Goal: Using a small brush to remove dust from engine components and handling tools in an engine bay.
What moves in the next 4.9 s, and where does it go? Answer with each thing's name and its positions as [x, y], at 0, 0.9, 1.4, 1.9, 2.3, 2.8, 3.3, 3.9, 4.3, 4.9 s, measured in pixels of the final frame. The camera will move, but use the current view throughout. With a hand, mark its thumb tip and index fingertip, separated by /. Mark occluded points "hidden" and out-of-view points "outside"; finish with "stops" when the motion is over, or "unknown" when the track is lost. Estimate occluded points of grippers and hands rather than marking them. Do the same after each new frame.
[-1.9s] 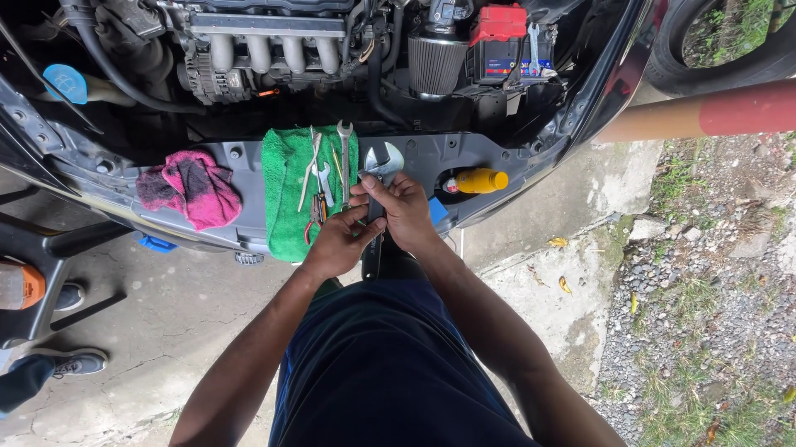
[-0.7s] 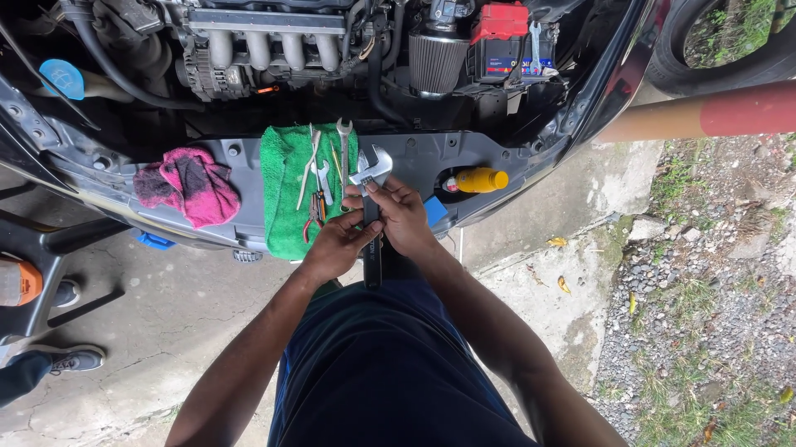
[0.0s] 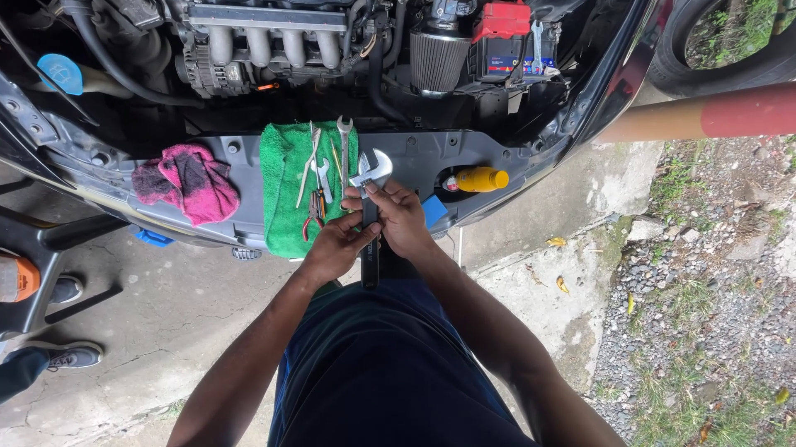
adjustable wrench with black handle: [371, 215] [374, 215] [377, 210] [357, 208] [342, 188] [347, 169] [436, 135] [395, 123] [378, 136] [389, 97]
left hand: [376, 229]/[379, 220] [381, 228]/[385, 222] [384, 225]/[386, 222] [366, 217]/[365, 219] [350, 196]/[354, 200] [351, 177]/[352, 171] [297, 105]/[295, 110] [300, 121]/[298, 123] [298, 125]/[297, 125] [299, 128]/[301, 127]
right hand: [364, 183]/[361, 185] [373, 183]/[367, 184] [375, 178]/[362, 184] [349, 178]/[353, 186] [333, 156]/[338, 165] [357, 165]/[352, 166] [426, 132]/[427, 130] [385, 135]/[389, 126] [370, 145]/[370, 135] [381, 95]/[384, 93]

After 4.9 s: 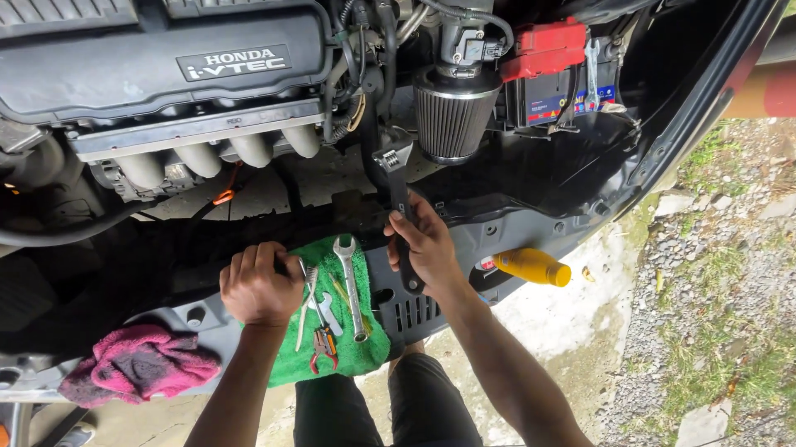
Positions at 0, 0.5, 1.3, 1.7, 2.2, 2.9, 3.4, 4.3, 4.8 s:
adjustable wrench with black handle: [402, 209] [399, 216] [395, 116] [393, 100] [391, 96] [407, 216] [405, 228] [397, 228] [417, 197]
right hand: [391, 214]/[392, 198] [405, 225]/[401, 201] [402, 121]/[388, 110] [398, 103]/[390, 94] [397, 98]/[386, 95] [418, 165]/[407, 169] [388, 187]/[380, 180] [386, 205]/[375, 189] [407, 211]/[402, 203]

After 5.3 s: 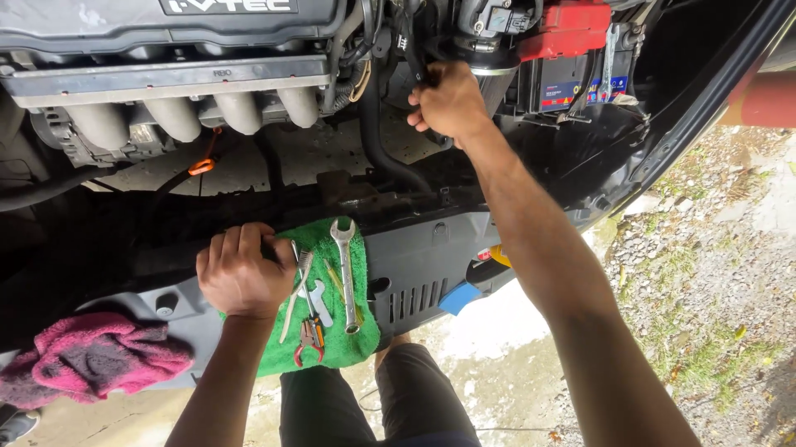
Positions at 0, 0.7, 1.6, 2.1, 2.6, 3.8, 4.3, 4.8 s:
adjustable wrench with black handle: [418, 72] [408, 39] [454, 147] [435, 189] [430, 201] [418, 70] [413, 51] [400, 60]
right hand: [421, 97]/[430, 66] [410, 59]/[417, 36] [446, 181]/[452, 150] [444, 163]/[430, 169] [407, 191]/[416, 176] [413, 62]/[407, 68] [407, 41]/[400, 45] [396, 58]/[392, 62]

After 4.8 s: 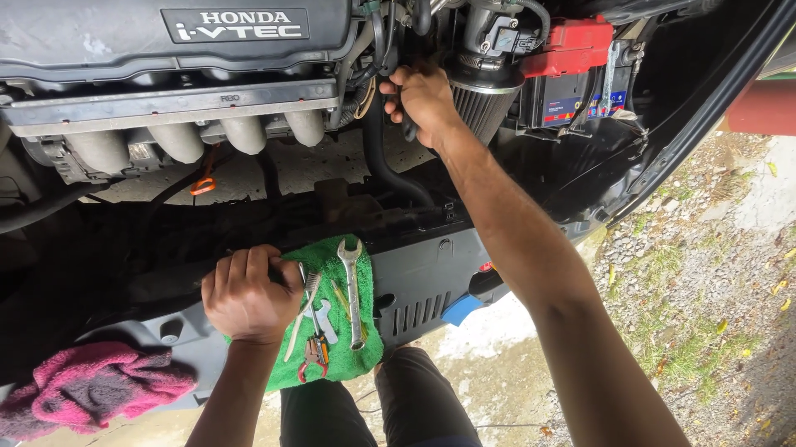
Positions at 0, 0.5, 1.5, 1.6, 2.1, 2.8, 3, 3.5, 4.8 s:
adjustable wrench with black handle: [402, 77] [414, 75] [416, 96] [416, 96] [412, 56] [413, 48] [400, 72] [415, 50] [430, 48]
left hand: [270, 264]/[275, 260] [269, 265]/[275, 261] [264, 268]/[268, 266] [265, 268]/[268, 266] [269, 268]/[269, 269] [269, 265]/[272, 266] [268, 265]/[270, 267] [260, 265]/[258, 272] [266, 269]/[271, 263]
right hand: [397, 75]/[393, 79] [408, 75]/[404, 79] [404, 116]/[410, 104] [402, 119]/[428, 91] [423, 97]/[419, 85] [431, 93]/[422, 57] [403, 112]/[407, 69] [415, 74]/[423, 40] [446, 71]/[435, 43]

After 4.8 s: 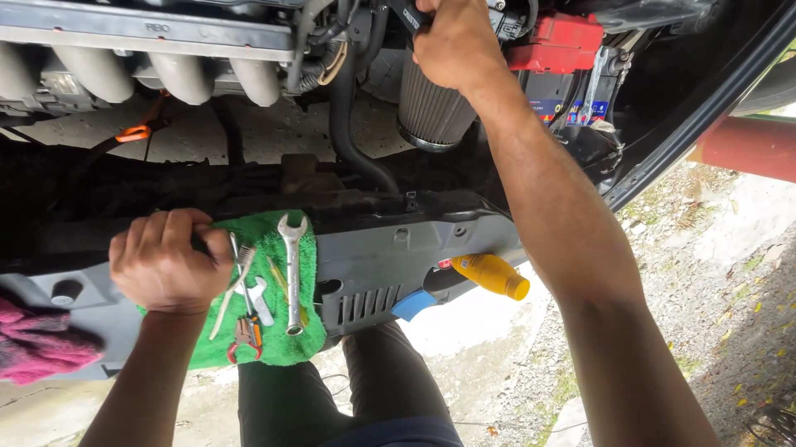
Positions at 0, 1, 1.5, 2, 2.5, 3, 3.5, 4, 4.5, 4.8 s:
adjustable wrench with black handle: [412, 17] [402, 29] [380, 50] [377, 42] [387, 25] [378, 48] [396, 22] [388, 62] [374, 237] [332, 198]
left hand: [197, 233]/[205, 228] [196, 230]/[203, 226] [194, 230]/[194, 230] [189, 229]/[185, 234] [190, 230]/[190, 233] [193, 230]/[196, 233] [198, 231]/[200, 233] [195, 231]/[197, 233] [195, 229]/[198, 226] [192, 228]/[198, 225]
right hand: [425, 45]/[417, 12] [418, 59]/[405, 14] [390, 97]/[388, 40] [391, 92]/[389, 32] [412, 80]/[401, 16] [380, 105]/[393, 45] [410, 54]/[404, 5] [391, 96]/[408, 60] [382, 250]/[380, 201] [333, 197]/[334, 175]

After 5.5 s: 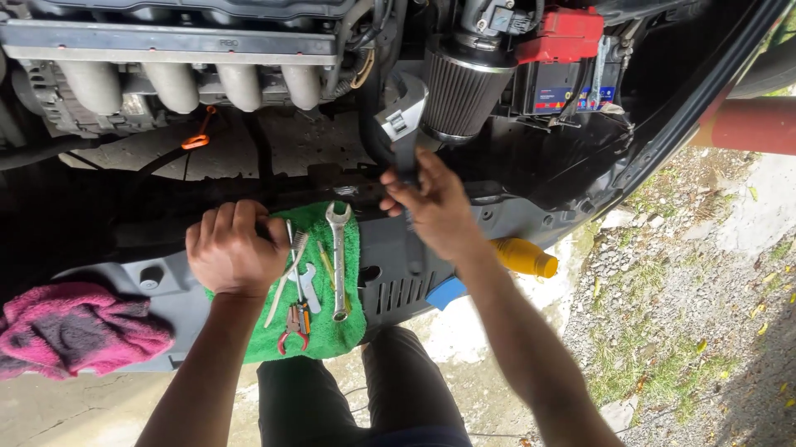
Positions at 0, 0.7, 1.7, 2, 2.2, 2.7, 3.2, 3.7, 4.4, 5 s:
adjustable wrench with black handle: [407, 164] [426, 61] [407, 55] [410, 44] [412, 33] [410, 47] [416, 64] [433, 204] [383, 239] [358, 241]
right hand: [390, 189]/[394, 157] [426, 74]/[438, 48] [404, 71]/[420, 40] [415, 54]/[422, 32] [414, 40]/[417, 25] [414, 55]/[423, 32] [419, 69]/[429, 46] [430, 243]/[435, 216] [379, 270]/[390, 238] [336, 305]/[337, 289]

